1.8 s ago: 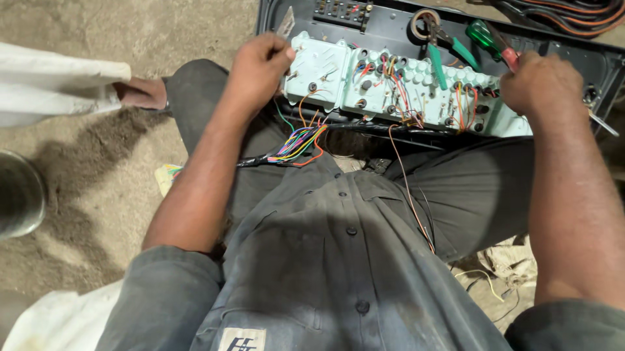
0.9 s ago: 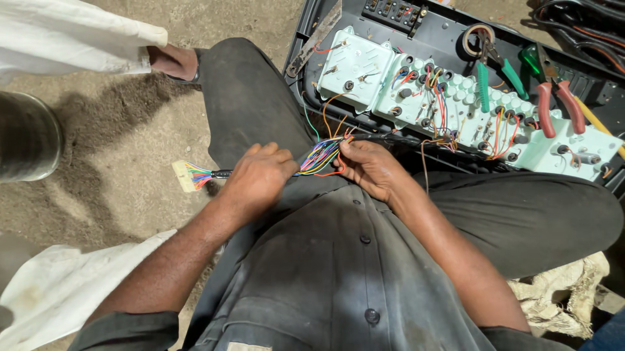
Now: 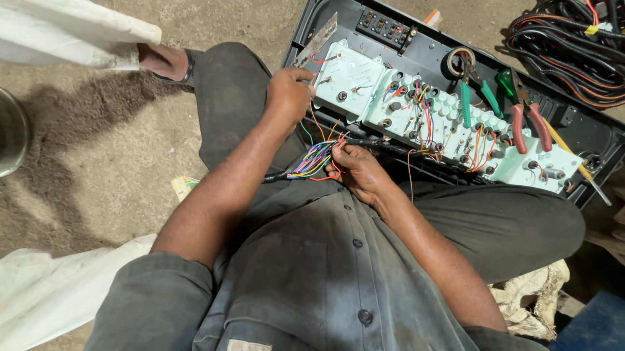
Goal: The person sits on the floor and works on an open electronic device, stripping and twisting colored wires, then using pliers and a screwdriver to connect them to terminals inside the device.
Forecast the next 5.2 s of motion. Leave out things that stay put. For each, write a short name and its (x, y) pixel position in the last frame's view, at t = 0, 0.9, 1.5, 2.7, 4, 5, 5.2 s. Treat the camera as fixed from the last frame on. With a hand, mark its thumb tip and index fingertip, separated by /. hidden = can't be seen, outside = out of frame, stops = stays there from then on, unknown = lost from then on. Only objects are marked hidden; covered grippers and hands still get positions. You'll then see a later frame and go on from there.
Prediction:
multicolored wire harness with connector: (312, 164) (315, 162) (313, 164) (321, 156) (332, 151) stops
left hand: (314, 91)/(312, 78) (314, 120)/(313, 90) (312, 105)/(308, 80) (345, 111)/(343, 106) (361, 109)/(364, 107) (369, 104)/(368, 102) (368, 102)/(367, 101)
right hand: (334, 147)/(327, 155) (343, 146)/(335, 161) (336, 150)/(328, 152) (372, 122)/(370, 120) (372, 110)/(374, 104) (384, 91)/(384, 86) (389, 94)/(384, 79)

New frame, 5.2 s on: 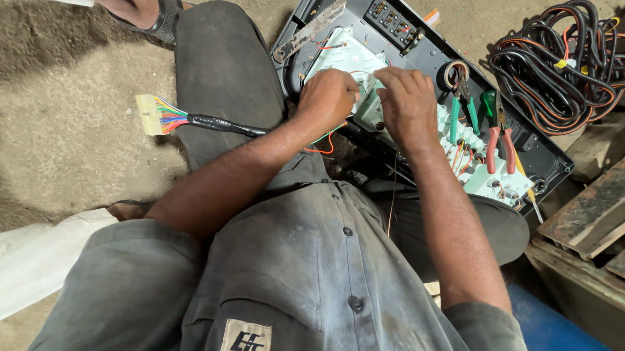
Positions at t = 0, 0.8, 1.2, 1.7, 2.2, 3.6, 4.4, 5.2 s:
multicolored wire harness with connector: (314, 139) (305, 137) (296, 128) (296, 129) (297, 129) (295, 129) (292, 131) (290, 131)
right hand: (380, 92)/(379, 76) (368, 96)/(372, 92) (372, 93)/(369, 101) (376, 102)/(375, 88) (370, 93)/(366, 103) (365, 89)/(376, 93) (369, 96)/(365, 105) (364, 96)/(362, 101)

